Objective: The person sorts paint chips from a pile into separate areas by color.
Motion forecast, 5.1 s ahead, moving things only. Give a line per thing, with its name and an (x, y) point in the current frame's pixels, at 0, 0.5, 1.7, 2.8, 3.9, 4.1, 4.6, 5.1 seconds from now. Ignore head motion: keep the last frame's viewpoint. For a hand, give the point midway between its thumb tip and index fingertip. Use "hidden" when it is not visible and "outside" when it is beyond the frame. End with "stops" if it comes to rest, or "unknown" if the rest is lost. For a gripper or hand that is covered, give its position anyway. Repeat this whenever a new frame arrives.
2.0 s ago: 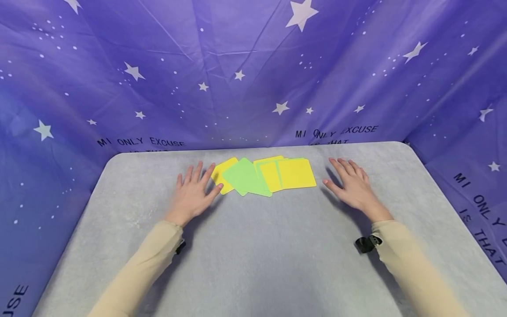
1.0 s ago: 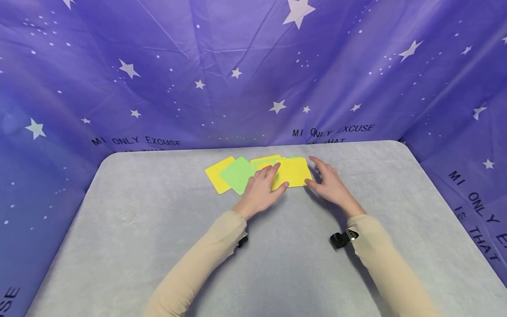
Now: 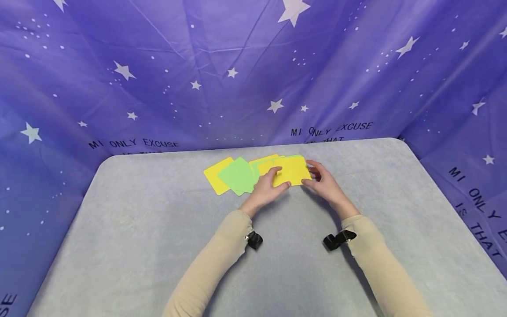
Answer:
yellow paint chip: (292, 172) (292, 174) (282, 184) (248, 191) (211, 210) (204, 212) (189, 219) (182, 222)
left hand: (289, 175) (283, 176) (270, 185) (234, 193) (197, 211) (189, 214) (175, 221) (170, 224)
right hand: (310, 171) (312, 175) (302, 186) (269, 191) (230, 210) (222, 213) (207, 221) (202, 226)

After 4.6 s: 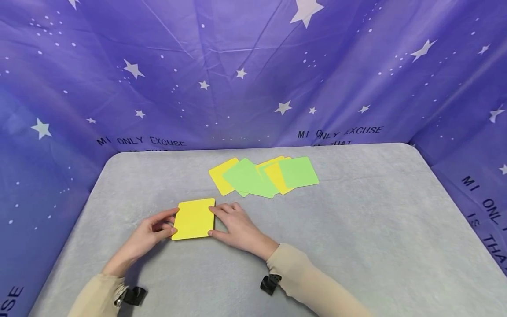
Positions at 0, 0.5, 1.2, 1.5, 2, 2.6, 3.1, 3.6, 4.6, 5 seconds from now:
green paint chip: (299, 173) (299, 173) (299, 173) (299, 173) (299, 173) (299, 173) (299, 173) (300, 171) (309, 182) (308, 188)
left hand: (179, 221) (175, 224) (177, 221) (191, 216) (225, 208) (263, 199) (286, 183) (294, 175) (292, 181) (292, 187)
right hand: (212, 221) (206, 226) (218, 217) (238, 208) (278, 195) (308, 187) (320, 179) (317, 170) (331, 180) (330, 186)

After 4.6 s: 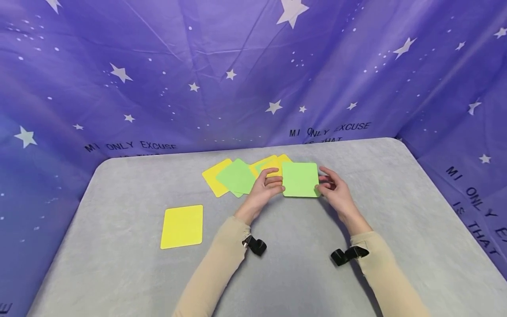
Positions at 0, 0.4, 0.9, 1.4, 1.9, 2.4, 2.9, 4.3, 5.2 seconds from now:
green paint chip: (301, 180) (301, 186) (309, 191) (318, 194) (324, 204) stops
left hand: (285, 179) (285, 185) (296, 191) (306, 194) (314, 205) (312, 208) (313, 209) (278, 187) (276, 180)
right hand: (323, 177) (323, 182) (330, 188) (338, 193) (343, 203) (342, 205) (342, 207) (314, 178) (300, 169)

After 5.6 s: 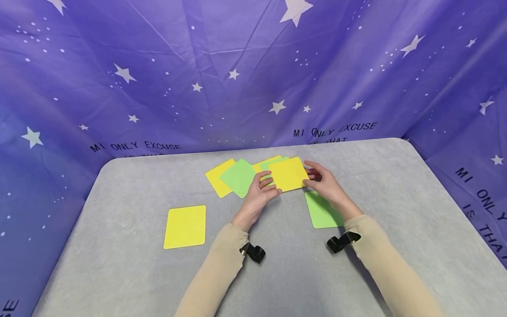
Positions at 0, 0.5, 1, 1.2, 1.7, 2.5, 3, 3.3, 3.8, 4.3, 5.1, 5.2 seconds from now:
yellow paint chip: (288, 174) (287, 180) (278, 186) (273, 187) (261, 190) (236, 197) (222, 204) (212, 208) (197, 214) (187, 221) (186, 226) (187, 226)
left hand: (279, 182) (272, 184) (262, 188) (258, 189) (246, 191) (221, 198) (206, 204) (196, 209) (182, 215) (171, 222) stops
right hand: (309, 172) (308, 177) (298, 182) (293, 183) (281, 186) (258, 194) (243, 200) (234, 205) (219, 211) (209, 217) (208, 222) (209, 222)

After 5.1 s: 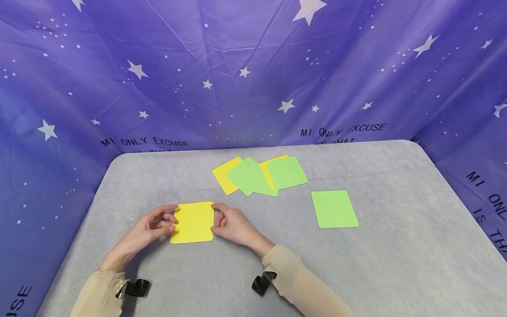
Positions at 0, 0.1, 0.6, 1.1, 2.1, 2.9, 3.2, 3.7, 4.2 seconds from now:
left hand: (179, 218) (179, 217) (190, 213) (207, 207) (256, 191) (278, 178) (278, 178) (275, 179) (272, 178)
right hand: (215, 218) (216, 218) (230, 213) (258, 204) (298, 187) (308, 171) (310, 170) (308, 167) (308, 171)

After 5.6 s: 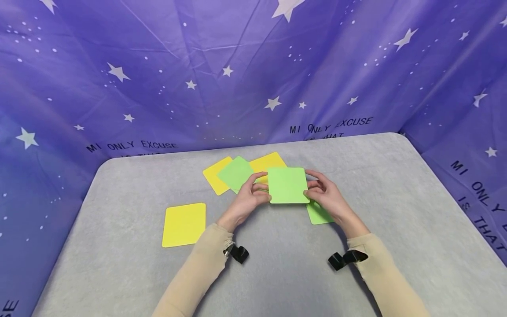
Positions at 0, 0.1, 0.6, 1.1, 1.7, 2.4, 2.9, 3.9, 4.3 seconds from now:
green paint chip: (288, 185) (290, 187) (306, 190) (322, 196) (332, 201) (327, 204) stops
left hand: (272, 186) (275, 186) (291, 190) (306, 195) (317, 200) (298, 197) (278, 190) (254, 178) (253, 176)
right hand: (310, 181) (312, 182) (328, 187) (344, 191) (353, 196) (351, 195) (335, 188) (300, 172) (292, 162)

